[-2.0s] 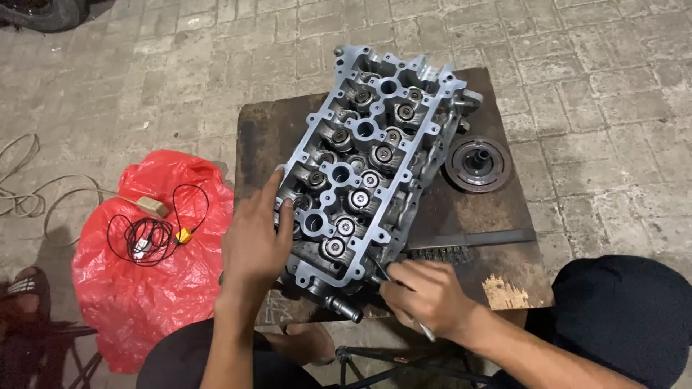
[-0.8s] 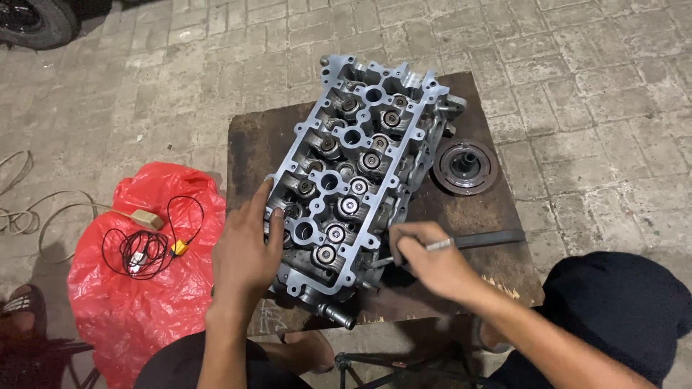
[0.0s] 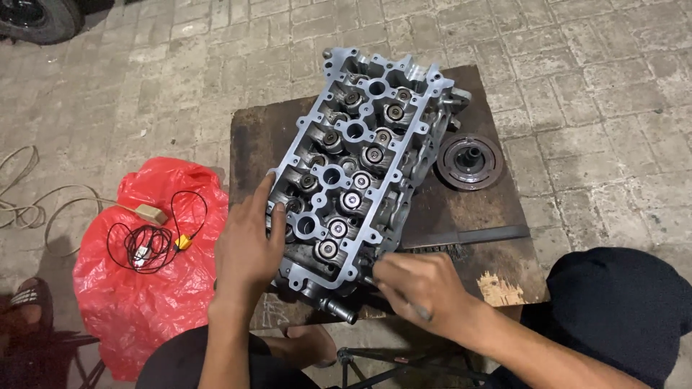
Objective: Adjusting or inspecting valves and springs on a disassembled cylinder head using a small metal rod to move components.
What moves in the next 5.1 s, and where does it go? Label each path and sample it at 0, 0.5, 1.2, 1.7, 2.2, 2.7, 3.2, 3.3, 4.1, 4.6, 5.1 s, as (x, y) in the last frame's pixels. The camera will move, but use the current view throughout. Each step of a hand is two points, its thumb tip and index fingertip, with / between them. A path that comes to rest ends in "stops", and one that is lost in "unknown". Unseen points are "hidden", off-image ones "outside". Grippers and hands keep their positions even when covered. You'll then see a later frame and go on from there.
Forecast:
small metal rod: (398, 295) (408, 238) (403, 223) (381, 259) (388, 270) (413, 245) (416, 237) (429, 230) (393, 245) (386, 265) (388, 260)
right hand: (386, 278)/(384, 290) (397, 236)/(377, 243) (384, 214)/(394, 238) (374, 252)/(351, 251) (380, 262)/(387, 283) (402, 243)/(379, 254) (406, 237)/(379, 228) (410, 230)/(394, 221) (384, 255)/(377, 254) (380, 267)/(368, 263) (375, 267)/(371, 258)

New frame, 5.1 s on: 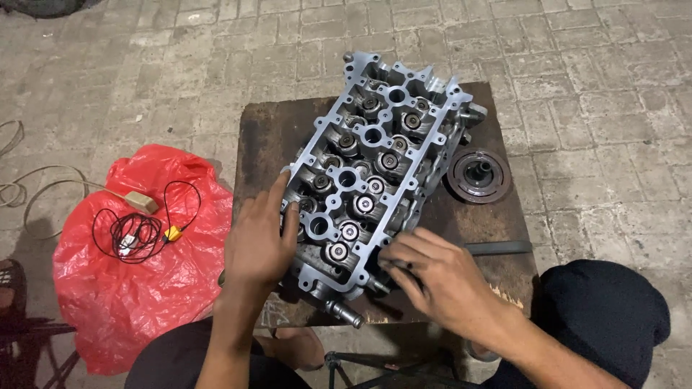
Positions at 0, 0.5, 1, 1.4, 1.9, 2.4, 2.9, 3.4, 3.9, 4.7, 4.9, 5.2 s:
small metal rod: (398, 266) (418, 246) (423, 246) (403, 267) (407, 243) (420, 242) (393, 262) (392, 262) (478, 236) (447, 253) (451, 254) (439, 261)
right hand: (384, 272)/(380, 263) (407, 255)/(399, 250) (410, 251)/(401, 254) (391, 266)/(388, 257) (397, 252)/(391, 248) (401, 251)/(396, 247) (382, 261)/(379, 257) (384, 264)/(378, 254) (462, 228)/(444, 243) (439, 244)/(425, 257) (442, 240)/(429, 256) (428, 250)/(424, 268)

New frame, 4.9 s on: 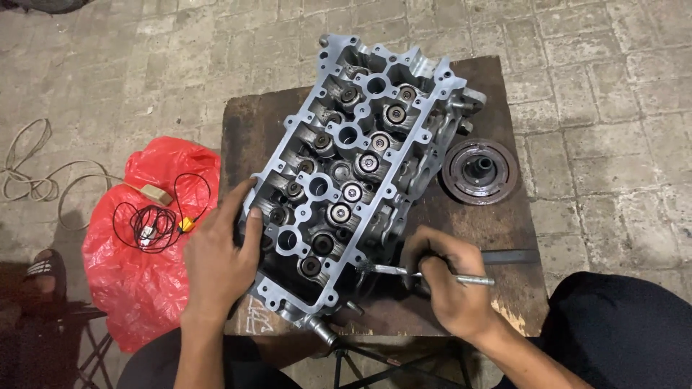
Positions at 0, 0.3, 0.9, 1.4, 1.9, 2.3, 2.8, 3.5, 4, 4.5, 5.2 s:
small metal rod: (430, 274) (422, 277) (398, 295) (406, 291) (402, 297) (456, 267) (432, 269) (388, 277) (400, 270) (393, 284) (402, 267)
right hand: (422, 257)/(406, 276) (410, 264)/(404, 284) (378, 283)/(368, 296) (382, 277)/(378, 288) (375, 276)/(373, 300) (444, 233)/(421, 236) (416, 275)/(403, 270) (375, 276)/(369, 273) (384, 278)/(375, 276) (382, 284)/(372, 274) (381, 273)/(376, 279)

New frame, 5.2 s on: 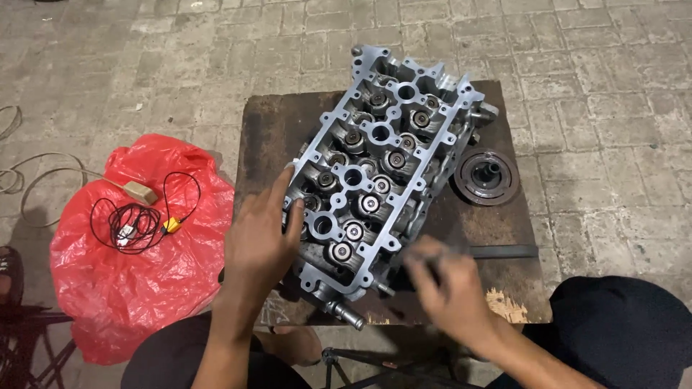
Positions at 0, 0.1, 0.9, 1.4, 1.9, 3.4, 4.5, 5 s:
small metal rod: (428, 257) (402, 304) (415, 282) (430, 249) (426, 255) (425, 240) (422, 265) (417, 264)
right hand: (409, 262)/(403, 269) (395, 286)/(383, 284) (410, 273)/(398, 265) (416, 253)/(406, 262) (407, 259)/(400, 262) (415, 242)/(405, 249) (406, 263)/(399, 259) (401, 261)/(402, 258)

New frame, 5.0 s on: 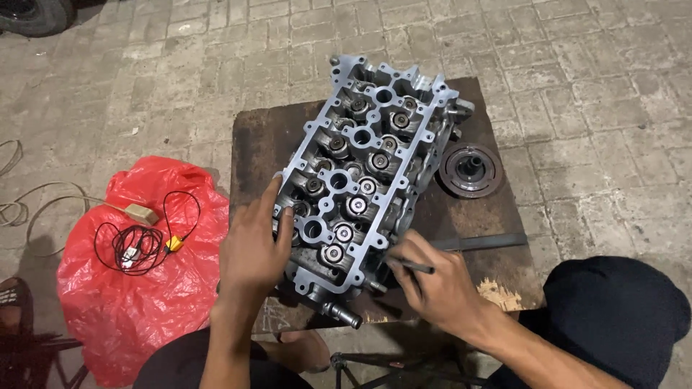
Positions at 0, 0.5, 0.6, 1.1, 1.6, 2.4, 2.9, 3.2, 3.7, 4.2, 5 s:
small metal rod: (407, 264) (415, 265) (430, 249) (452, 258) (427, 273) (414, 285) (428, 271) (439, 281) (417, 281) (426, 276) (415, 264)
right hand: (390, 261)/(392, 258) (397, 259)/(393, 256) (413, 249)/(404, 247) (438, 244)/(427, 266) (406, 272)/(396, 263) (398, 282)/(383, 269) (405, 271)/(394, 262) (417, 279)/(415, 272) (391, 277)/(386, 272) (407, 259)/(393, 260) (394, 258)/(387, 254)

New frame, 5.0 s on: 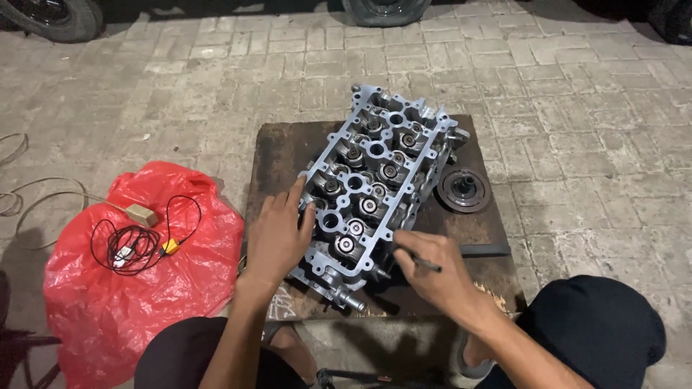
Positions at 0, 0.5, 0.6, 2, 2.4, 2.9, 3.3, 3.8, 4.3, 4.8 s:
small metal rod: (416, 259) (419, 260) (407, 263) (463, 228) (427, 237) (416, 274) (423, 258) (414, 265) (426, 249) (414, 262)
left hand: (312, 206)/(303, 180) (311, 206)/(303, 179) (307, 208)/(304, 179) (290, 209)/(281, 184) (290, 206)/(286, 192) (295, 207)/(286, 191) (298, 209)/(285, 185) (298, 208)/(285, 184) (299, 209)/(284, 184) (301, 212)/(291, 188)
right hand: (398, 253)/(391, 250) (400, 250)/(393, 245) (391, 253)/(384, 248) (433, 236)/(433, 217) (416, 249)/(409, 245) (406, 274)/(395, 264) (400, 257)/(400, 254) (399, 262)/(391, 255) (404, 251)/(399, 249) (393, 261)/(389, 255)

